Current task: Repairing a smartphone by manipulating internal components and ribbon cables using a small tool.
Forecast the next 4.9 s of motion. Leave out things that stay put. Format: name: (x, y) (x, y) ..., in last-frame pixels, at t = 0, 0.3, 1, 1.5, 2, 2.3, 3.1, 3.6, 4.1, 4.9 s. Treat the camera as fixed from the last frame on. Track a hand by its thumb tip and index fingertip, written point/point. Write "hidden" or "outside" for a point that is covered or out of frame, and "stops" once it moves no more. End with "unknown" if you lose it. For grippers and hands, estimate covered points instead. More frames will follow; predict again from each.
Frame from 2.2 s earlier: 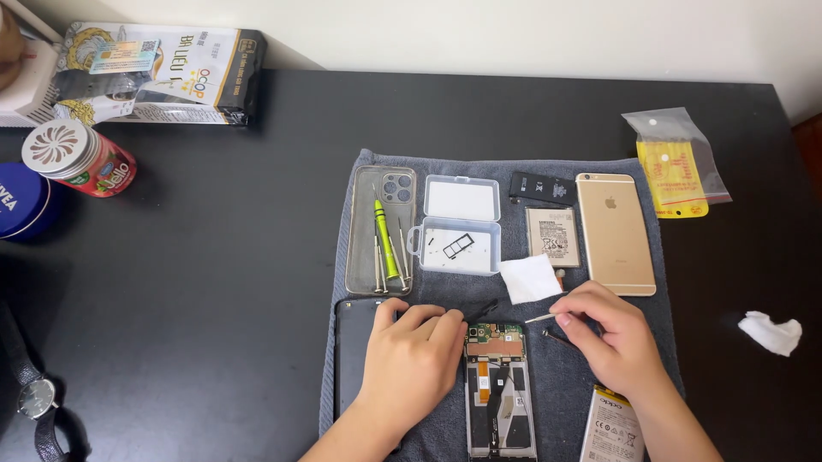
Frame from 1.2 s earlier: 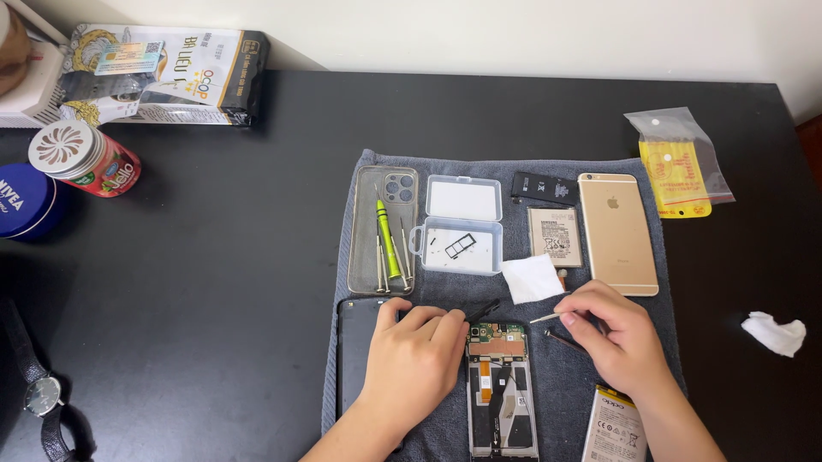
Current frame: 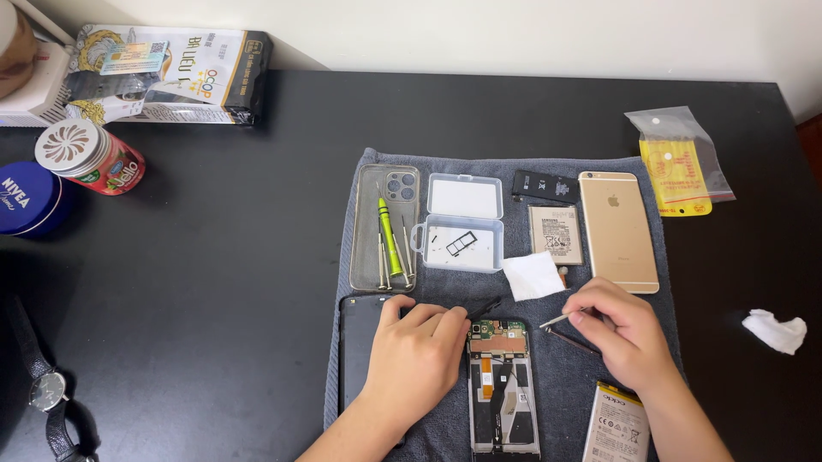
left hand: (460, 318)/(457, 323) (461, 318)/(457, 323) (461, 317)/(457, 322) (461, 317)/(457, 324) (460, 318)/(458, 323) (460, 318)/(456, 323) (453, 318)/(457, 311) (450, 312)/(447, 323) (450, 312)/(444, 327) (446, 312)/(443, 334)
right hand: (573, 314)/(566, 318) (571, 313)/(565, 319) (571, 313)/(564, 319) (572, 313)/(564, 319) (571, 312)/(565, 318) (576, 309)/(567, 311) (579, 311)/(573, 311) (524, 378)/(529, 374) (524, 381)/(528, 377) (527, 386)/(526, 382)

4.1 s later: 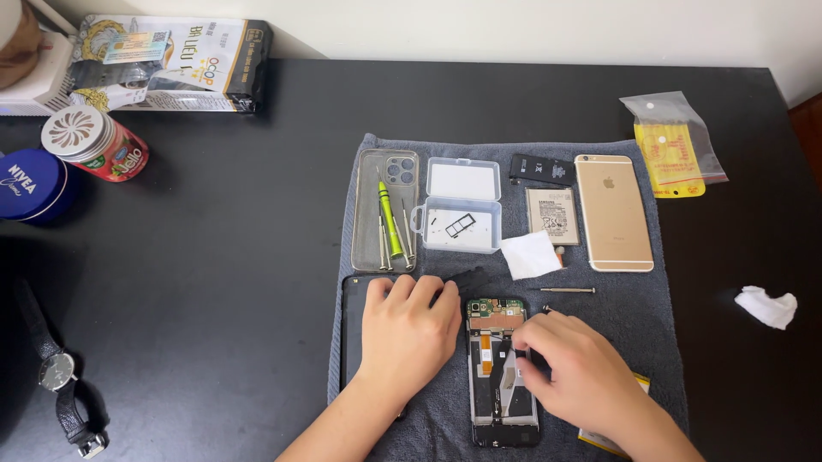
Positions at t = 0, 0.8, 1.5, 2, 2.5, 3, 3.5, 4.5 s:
left hand: (449, 290)/(443, 304) (445, 290)/(442, 311) (447, 289)/(441, 314) (444, 289)/(440, 314) (445, 292)/(440, 317) (442, 295)/(441, 316) (444, 294)/(442, 317) (484, 362)/(483, 372)
right hand: (521, 359)/(525, 355) (525, 364)/(524, 361) (522, 369)/(516, 340) (527, 375)/(534, 359) (525, 384)/(534, 370) (525, 389)/(531, 379) (522, 389)/(518, 365) (556, 369)/(559, 364)

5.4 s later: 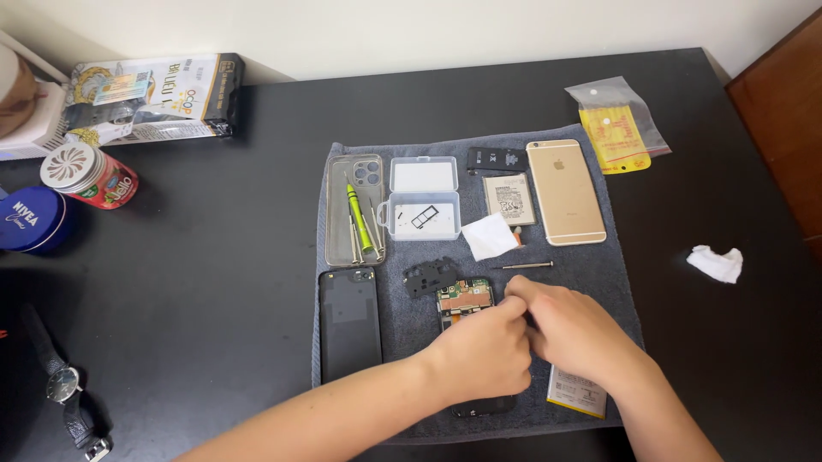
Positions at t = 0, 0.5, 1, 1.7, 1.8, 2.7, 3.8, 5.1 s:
thin black antenna cable: hidden hidden hidden hidden hidden (493, 337) (481, 344) (478, 346)
left hand: (507, 365)/(502, 367) (509, 336)/(493, 348) (495, 344)/(484, 354) (508, 354)/(496, 355) (506, 346)/(491, 350) (475, 370)/(462, 362) (436, 348)/(424, 341) (438, 346)/(425, 338)
right hand: (536, 329)/(529, 316) (527, 331)/(527, 331) (523, 340)/(516, 339) (530, 332)/(514, 323) (524, 331)/(512, 324) (515, 344)/(507, 347) (504, 346)/(479, 342) (490, 351)/(487, 345)

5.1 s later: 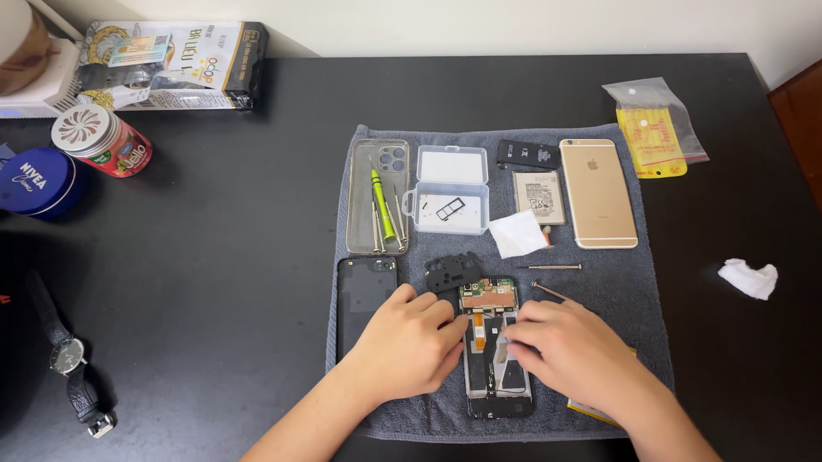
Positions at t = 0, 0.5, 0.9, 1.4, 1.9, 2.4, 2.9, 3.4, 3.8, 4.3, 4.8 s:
thin black antenna cable: (498, 344) (498, 344) (497, 343) (502, 337) (505, 337) (506, 329) (507, 325) (510, 329) (515, 336) (504, 343) (502, 344)
left hand: (460, 342)/(448, 334) (469, 316)/(467, 314) (472, 312)/(501, 300) (472, 329)/(499, 300) (462, 323)/(496, 309) (477, 343)/(507, 309) (488, 346)/(478, 336) (490, 346)/(487, 341) (501, 379)/(503, 352) (491, 395)/(508, 360) (490, 397)/(515, 360)
right hand: (511, 350)/(507, 343) (507, 350)/(506, 353) (511, 346)/(510, 351) (515, 346)/(518, 351) (518, 354)/(518, 346) (519, 356)/(520, 337) (520, 330)/(525, 328) (519, 343)/(522, 327) (524, 333)/(529, 327) (510, 349)/(527, 353) (512, 337)/(518, 342)

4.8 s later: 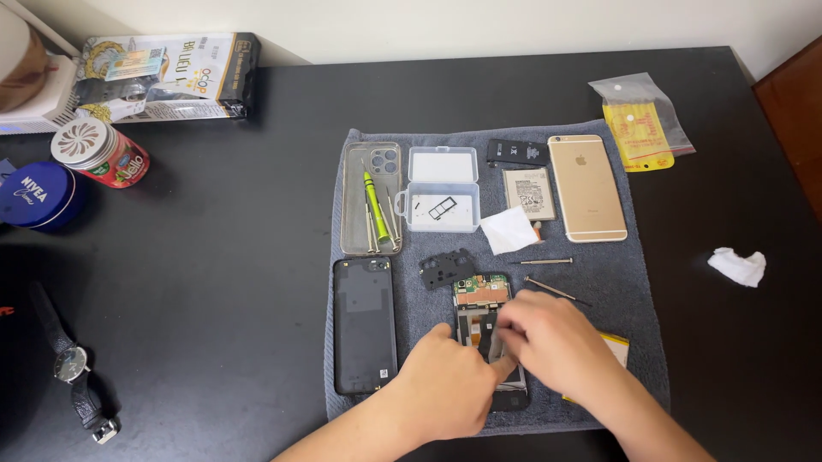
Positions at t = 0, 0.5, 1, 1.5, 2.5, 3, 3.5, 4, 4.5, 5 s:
thin black antenna cable: (496, 340) (503, 327) (510, 332) (512, 313) (511, 300) (513, 308) stops
left hand: (485, 392)/(509, 355) (490, 381)/(486, 362) (487, 354)/(494, 335) (492, 349)/(501, 292) (477, 317)/(455, 301) (501, 342)/(487, 336) (496, 355)/(507, 333) (483, 366)/(494, 343) (493, 352)/(500, 326) (490, 349)/(493, 333)
right hand: (506, 333)/(511, 337) (523, 331)/(517, 317) (524, 351)/(522, 334) (528, 347)/(521, 320) (528, 297)/(514, 289) (525, 293)/(515, 275) (520, 297)/(509, 278) (511, 294)/(507, 296) stops

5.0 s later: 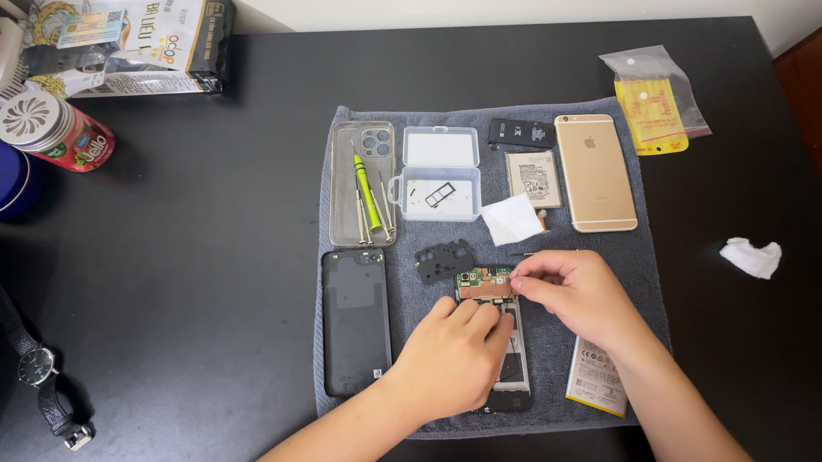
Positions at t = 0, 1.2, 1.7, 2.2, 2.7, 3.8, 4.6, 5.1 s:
left hand: (491, 347)/(495, 330) (494, 361)/(500, 335) (493, 360)/(497, 338) (498, 358)/(491, 353) (516, 327)/(490, 328) (502, 315)/(486, 329) (500, 315)/(485, 333) (494, 334)/(502, 332)
right hand: (515, 283)/(511, 288) (520, 279)/(518, 275) (504, 284)/(501, 283) (513, 286)/(515, 293) (508, 299)/(511, 303) (532, 284)/(521, 284) (526, 293)/(518, 295) (523, 282)/(516, 284)

